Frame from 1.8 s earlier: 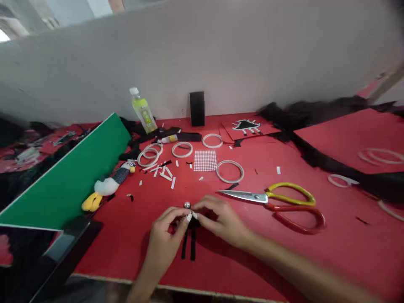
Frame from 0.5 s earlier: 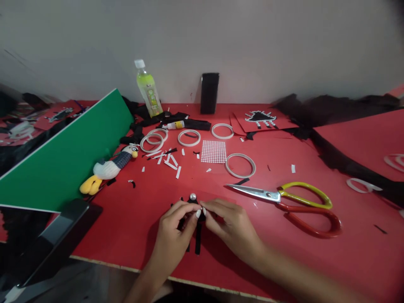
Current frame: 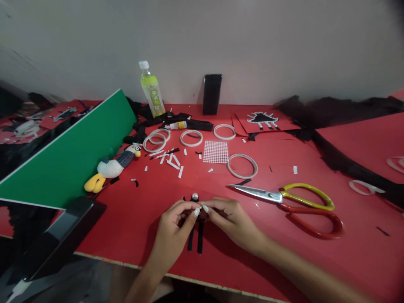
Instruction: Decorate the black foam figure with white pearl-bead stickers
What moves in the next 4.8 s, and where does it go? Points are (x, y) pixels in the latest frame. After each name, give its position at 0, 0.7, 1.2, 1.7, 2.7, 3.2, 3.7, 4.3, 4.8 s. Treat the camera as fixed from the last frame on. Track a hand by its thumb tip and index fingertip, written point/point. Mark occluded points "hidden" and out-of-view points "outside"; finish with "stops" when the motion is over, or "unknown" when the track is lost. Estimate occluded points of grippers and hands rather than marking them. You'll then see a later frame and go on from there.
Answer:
white pearl-bead sticker strip: (200, 208) (201, 209) (202, 209) (201, 209) (199, 213) (198, 210) (199, 212) (199, 216) (169, 211)
left hand: (196, 211)/(200, 209) (197, 211)/(201, 210) (197, 211)/(202, 210) (198, 211)/(203, 210) (198, 215)/(202, 214) (195, 213)/(200, 210) (197, 216)/(202, 214) (199, 222)/(204, 215) (174, 210)/(169, 202)
right hand: (204, 208)/(193, 211) (204, 210)/(195, 212) (204, 209)/(199, 218) (204, 208)/(199, 217) (203, 213)/(203, 215) (208, 208)/(206, 214) (201, 214)/(208, 216) (202, 221)/(203, 212) (199, 209)/(200, 205)

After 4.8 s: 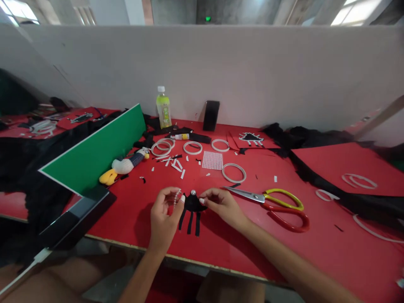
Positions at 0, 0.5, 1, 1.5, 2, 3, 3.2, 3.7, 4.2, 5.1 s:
white pearl-bead sticker strip: (176, 197) (202, 205) (197, 209) (194, 206) (192, 204) (187, 203) (188, 203) stops
black foam figure on red paper: (193, 206) (193, 206) (193, 206) (193, 206) (193, 206) (196, 216) stops
left hand: (181, 196)/(176, 190) (196, 208)/(198, 197) (197, 213)/(199, 197) (196, 208)/(198, 197) (182, 220)/(191, 207) (191, 200)/(186, 199) (192, 198)/(188, 197) (194, 199)/(190, 197) (196, 199)/(192, 196) (194, 200)/(194, 197)
right hand: (200, 198)/(200, 197) (208, 194)/(200, 201) (204, 197)/(204, 201) (203, 198)/(204, 205) (196, 203)/(193, 209) (205, 213)/(203, 194) (205, 214)/(202, 196) (205, 213)/(202, 196) (206, 214)/(202, 196) (205, 218)/(198, 200)

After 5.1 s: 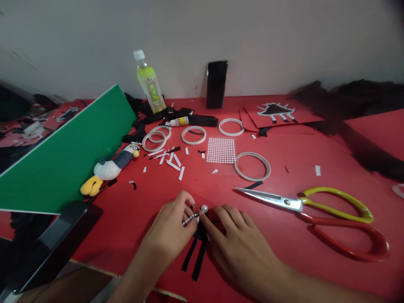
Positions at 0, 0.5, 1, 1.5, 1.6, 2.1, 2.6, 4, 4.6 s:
white pearl-bead sticker strip: (191, 219) (189, 217) (194, 214) (192, 214) (191, 214) hidden hidden (190, 211) (185, 207)
left hand: (195, 215)/(194, 210) (184, 218)/(189, 213) (185, 212)/(193, 209) (184, 212)/(195, 213) (184, 210)/(195, 214) (190, 206)/(201, 209) (202, 205)/(208, 201) (180, 210)/(197, 198) (181, 207)/(188, 202)
right hand: (211, 237)/(200, 213) (211, 238)/(199, 214) (213, 238)/(196, 218) (213, 236)/(200, 216) (212, 236)/(200, 216) (209, 241)/(196, 215) (210, 242)/(198, 222) (211, 242)/(196, 219) (210, 240)/(196, 220)

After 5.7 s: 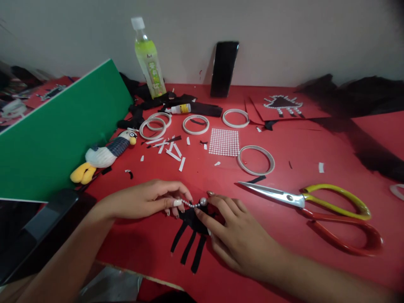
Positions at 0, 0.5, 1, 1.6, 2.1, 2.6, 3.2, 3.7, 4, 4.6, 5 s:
white pearl-bead sticker strip: (187, 204) (184, 203) (190, 202) (189, 196) (185, 195) hidden hidden (192, 196) (191, 194) stops
black foam figure on red paper: (195, 222) (195, 222) (195, 222) (195, 222) (195, 222) (195, 222) (194, 218) (194, 214) (193, 214) (194, 213) (198, 216)
left hand: (180, 201)/(190, 204) (180, 213)/(187, 206) (189, 194)/(189, 200) (189, 192)/(190, 198) (185, 194)/(190, 197) (178, 195)/(184, 200) (181, 196)/(185, 202) (186, 193)/(190, 194) (186, 190)/(191, 191) (187, 189)/(192, 190) (188, 186)/(191, 188)
right hand: (211, 232)/(196, 212) (211, 232)/(196, 212) (211, 234)/(196, 212) (211, 231)/(193, 208) (208, 223)/(191, 205) (203, 217)/(187, 209) (205, 217)/(194, 214) (205, 215)/(195, 210) (205, 216)/(195, 206) (207, 209)/(190, 197) (202, 202)/(190, 199)

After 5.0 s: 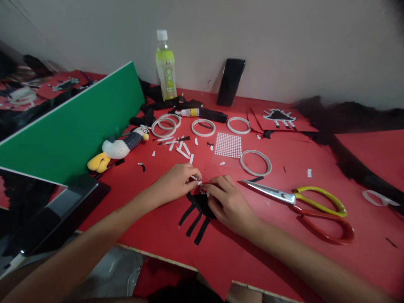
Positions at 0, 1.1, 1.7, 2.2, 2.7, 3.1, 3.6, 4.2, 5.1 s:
white pearl-bead sticker strip: (200, 186) (203, 191) (202, 190) (211, 193) (205, 192) (202, 193) (205, 193) (205, 192) (201, 191)
left hand: (197, 180)/(200, 183) (189, 169)/(190, 173) (188, 189)/(195, 186) (203, 198)/(206, 196) (191, 200)/(200, 194) (195, 195)/(201, 194) (198, 196)/(202, 197) (196, 206)/(201, 201) (193, 196)/(198, 195)
right hand: (211, 195)/(200, 191) (211, 186)/(200, 192) (213, 189)/(207, 182) (214, 194)/(206, 190) (217, 190)/(209, 187) (217, 188)/(209, 184) (217, 189)/(209, 186) (216, 190)/(208, 189) (212, 199)/(202, 200)

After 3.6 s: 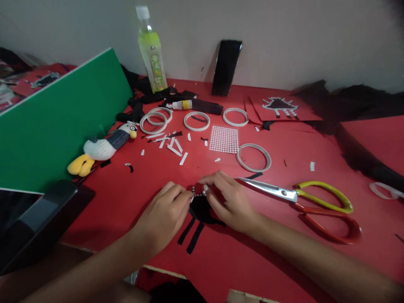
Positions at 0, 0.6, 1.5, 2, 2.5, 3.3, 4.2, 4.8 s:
white pearl-bead sticker strip: (197, 194) (197, 194) (193, 192) (193, 191) (187, 200) (182, 199) stops
left hand: (189, 198)/(194, 199) (188, 208)/(193, 203) (183, 199)/(190, 197) (175, 206)/(185, 204) (174, 205)/(177, 207) (177, 201)/(177, 197) (172, 195)/(183, 190) (167, 197)/(181, 196)
right hand: (209, 189)/(200, 188) (209, 191)/(199, 190) (204, 201)/(193, 203) (196, 203)/(197, 208) (201, 202)/(195, 205) (199, 206)/(186, 200) stops

